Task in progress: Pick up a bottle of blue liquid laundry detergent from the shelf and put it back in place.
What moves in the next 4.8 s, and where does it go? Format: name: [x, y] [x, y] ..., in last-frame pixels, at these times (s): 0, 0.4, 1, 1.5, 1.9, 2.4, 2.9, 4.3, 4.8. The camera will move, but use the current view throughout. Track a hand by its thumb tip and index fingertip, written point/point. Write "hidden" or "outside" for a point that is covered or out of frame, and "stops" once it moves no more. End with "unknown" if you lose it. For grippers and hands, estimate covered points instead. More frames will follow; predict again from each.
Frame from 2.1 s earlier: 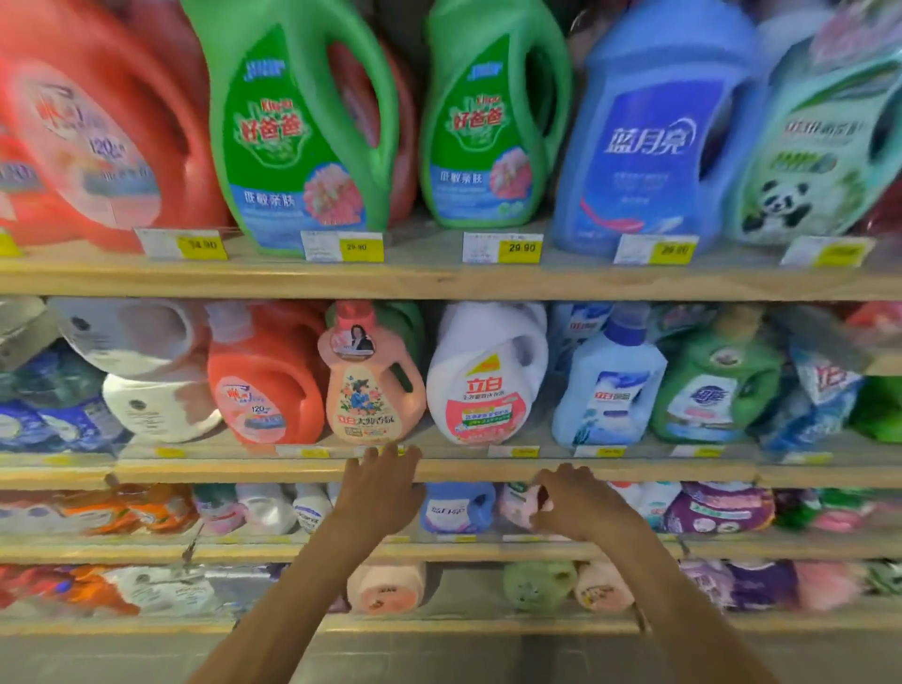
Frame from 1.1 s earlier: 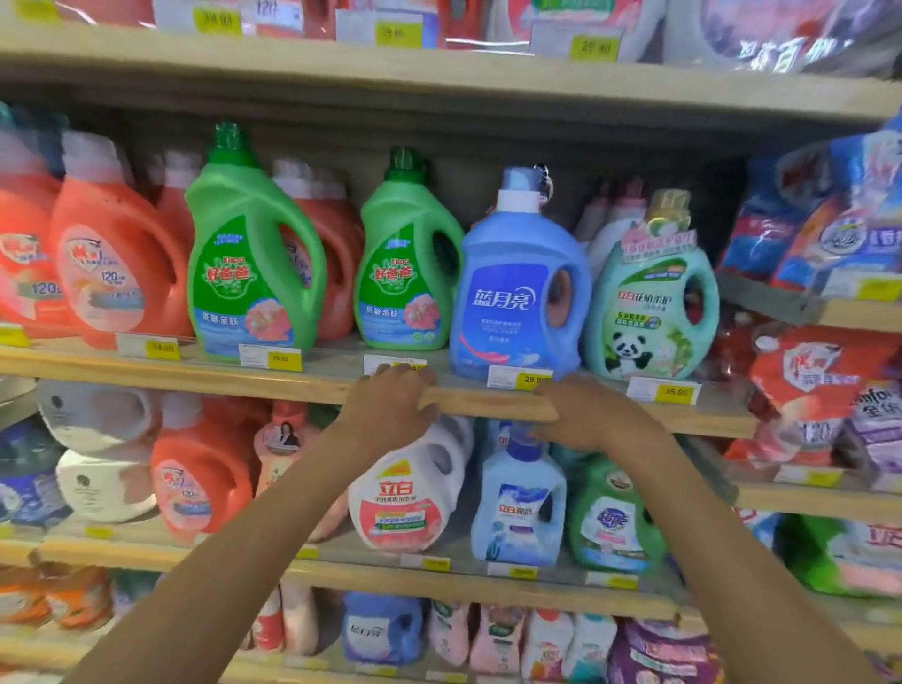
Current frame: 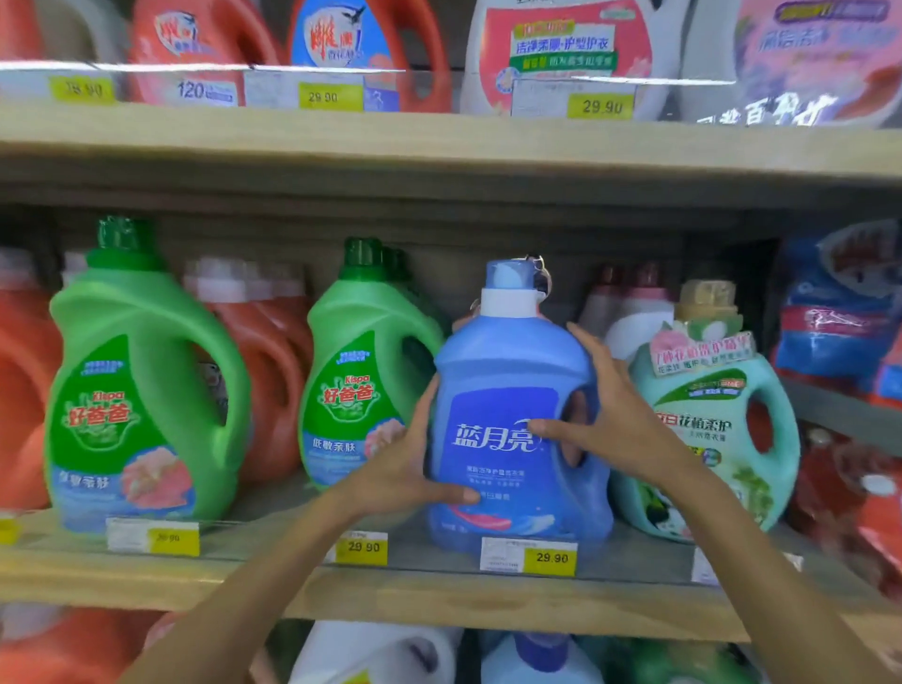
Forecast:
blue detergent bottle with dark blue label: [516, 423] [514, 429] [500, 426] [509, 390] [503, 440] [477, 521] outside outside outside
left hand: [475, 498]/[443, 378] [480, 498]/[441, 378] [490, 506]/[437, 381] [485, 490]/[420, 332] [452, 577]/[382, 403] outside/[280, 579] unknown
right hand: [531, 428]/[568, 323] [534, 424]/[568, 326] [552, 444]/[597, 329] [573, 418]/[623, 280] [562, 452]/[600, 311] outside/[580, 451] outside outside outside

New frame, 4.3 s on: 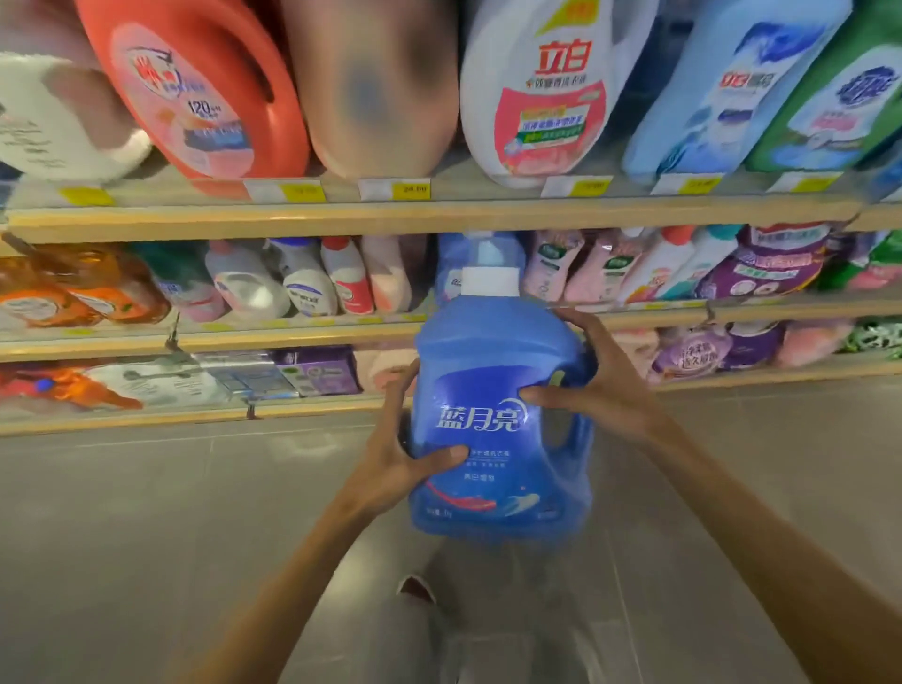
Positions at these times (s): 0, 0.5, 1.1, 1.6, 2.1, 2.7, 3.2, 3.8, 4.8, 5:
blue detergent bottle with dark blue label: [500, 409] [478, 416] [473, 424] [477, 408] [478, 386] [481, 365] [475, 354] [474, 355] [474, 363] [474, 363]
left hand: [468, 448]/[426, 367] [456, 443]/[433, 390] [457, 441]/[441, 403] [460, 424]/[446, 390] [463, 404]/[447, 373] [473, 384]/[450, 353] [469, 373]/[445, 346] [464, 378]/[444, 350] [436, 391]/[431, 374] [421, 392]/[415, 375]
right hand: [525, 393]/[548, 314] [501, 416]/[517, 365] [482, 421]/[496, 383] [487, 403]/[498, 369] [487, 384]/[498, 351] [488, 367]/[504, 334] [487, 363]/[504, 329] [487, 370]/[503, 339] [485, 394]/[489, 370] [475, 393]/[480, 368]

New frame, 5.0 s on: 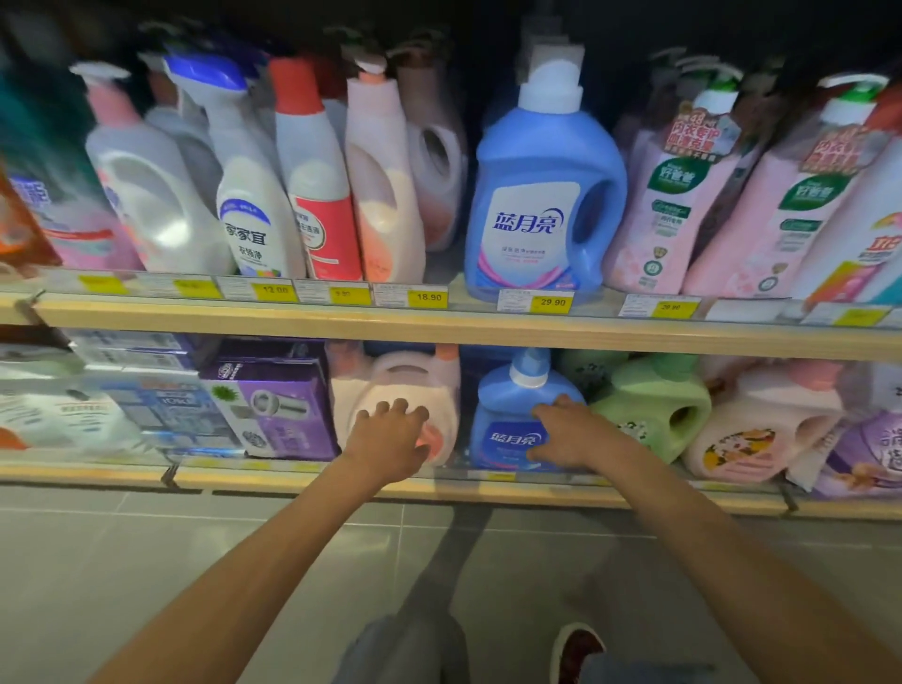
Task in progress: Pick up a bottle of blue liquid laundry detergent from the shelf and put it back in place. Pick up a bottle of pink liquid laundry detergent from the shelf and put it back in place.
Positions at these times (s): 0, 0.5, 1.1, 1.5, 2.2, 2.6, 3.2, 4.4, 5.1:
left hand: [427, 444]/[420, 415] [356, 383]/[349, 344] outside unknown
right hand: [526, 456]/[534, 416] [486, 397]/[493, 345] outside unknown

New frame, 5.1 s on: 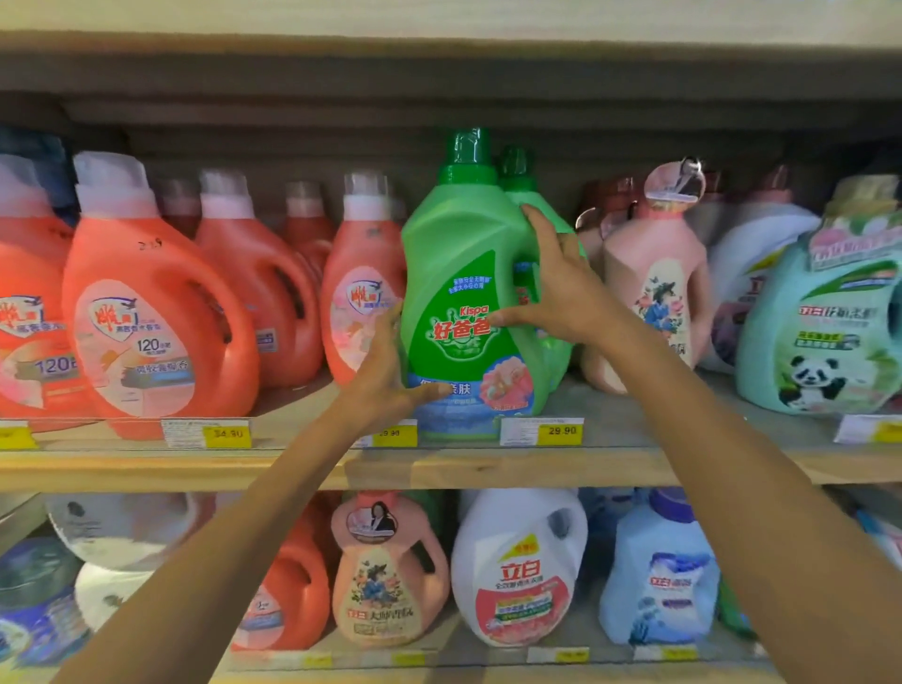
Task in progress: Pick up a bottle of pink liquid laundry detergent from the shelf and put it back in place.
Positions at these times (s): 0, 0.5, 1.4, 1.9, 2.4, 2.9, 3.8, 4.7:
large bright green detergent bottle: [472, 299] [512, 298] [517, 296] [528, 297] [521, 358] stops
left hand: [456, 390]/[410, 312] [504, 390]/[455, 307] [498, 393]/[460, 311] [498, 396]/[458, 325] [399, 515]/[400, 468] [301, 663]/[301, 620] [376, 605]/[354, 564] [375, 615]/[347, 550]
right hand: [484, 324]/[526, 208] [543, 321]/[585, 205] [545, 322]/[591, 206] [569, 340]/[594, 242] [494, 541]/[484, 468] [430, 644]/[430, 584] [403, 569]/[427, 503] [392, 593]/[425, 500]

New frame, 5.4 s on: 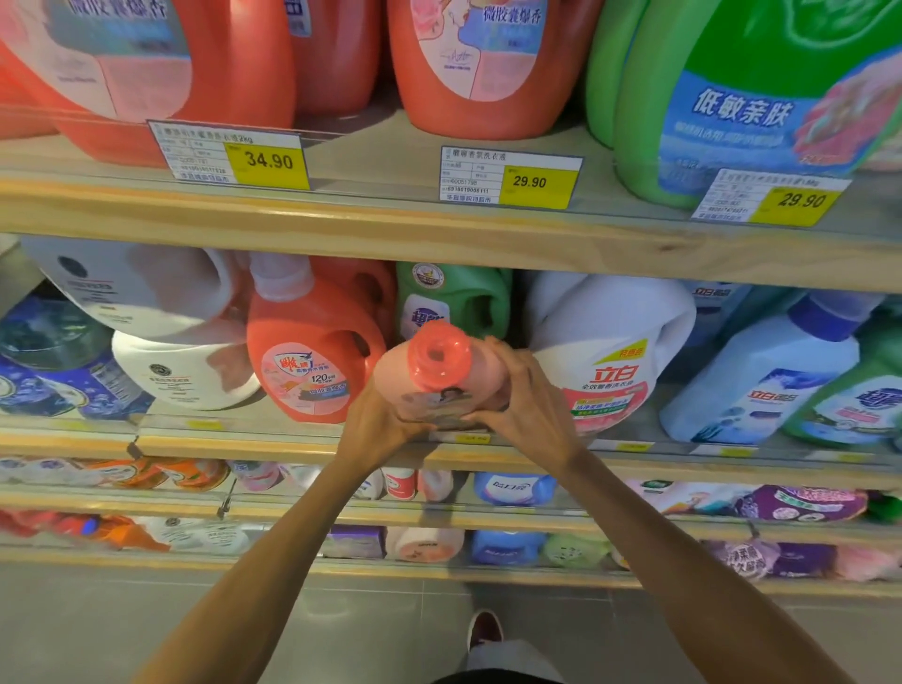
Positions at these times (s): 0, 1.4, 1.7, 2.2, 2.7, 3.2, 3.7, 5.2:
pink detergent bottle with floral label: [440, 378] [464, 631] [689, 679] outside outside outside outside outside
left hand: [445, 425]/[410, 381] outside/[338, 560] outside/[515, 585] outside outside outside outside outside
right hand: [461, 421]/[491, 337] [487, 649]/[542, 413] outside/[813, 406] unknown

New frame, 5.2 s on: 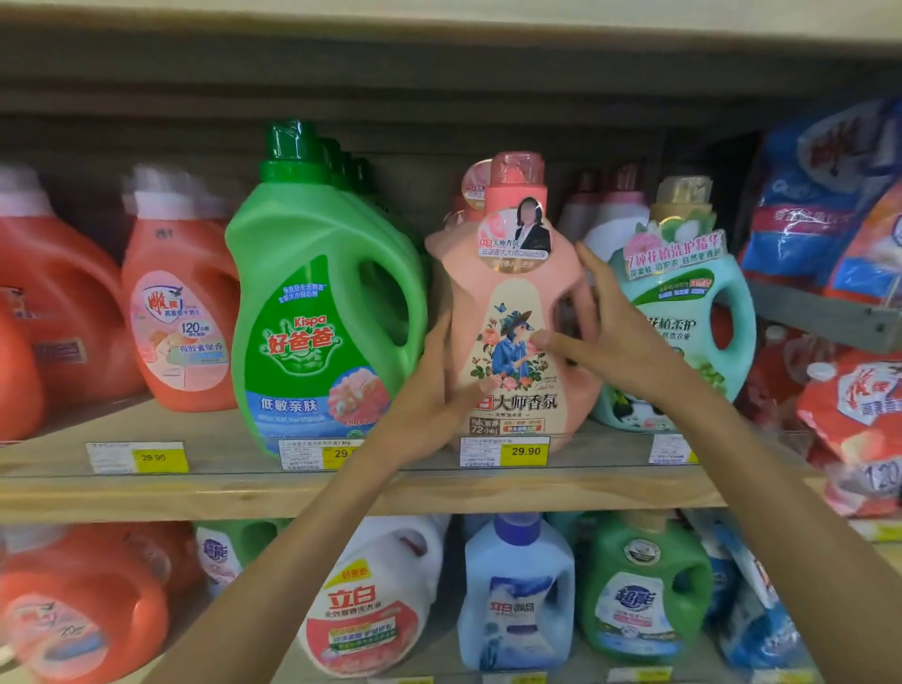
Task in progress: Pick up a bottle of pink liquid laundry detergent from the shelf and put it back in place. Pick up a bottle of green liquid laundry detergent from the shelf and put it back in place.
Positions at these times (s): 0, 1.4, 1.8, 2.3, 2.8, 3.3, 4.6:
pink detergent bottle with floral label: [516, 322] [517, 341] stops
green detergent bottle with gold cap: [643, 585] [643, 585] [643, 585] [643, 585] [643, 585] [634, 575] [639, 613]
left hand: [494, 381]/[456, 313] outside/[543, 632] outside outside [658, 674]/[626, 626] [649, 645]/[586, 570] [658, 661]/[599, 608]
right hand: [531, 340]/[578, 242] outside/[701, 625] outside outside outside/[742, 598] [702, 618]/[698, 530] [695, 666]/[702, 571]

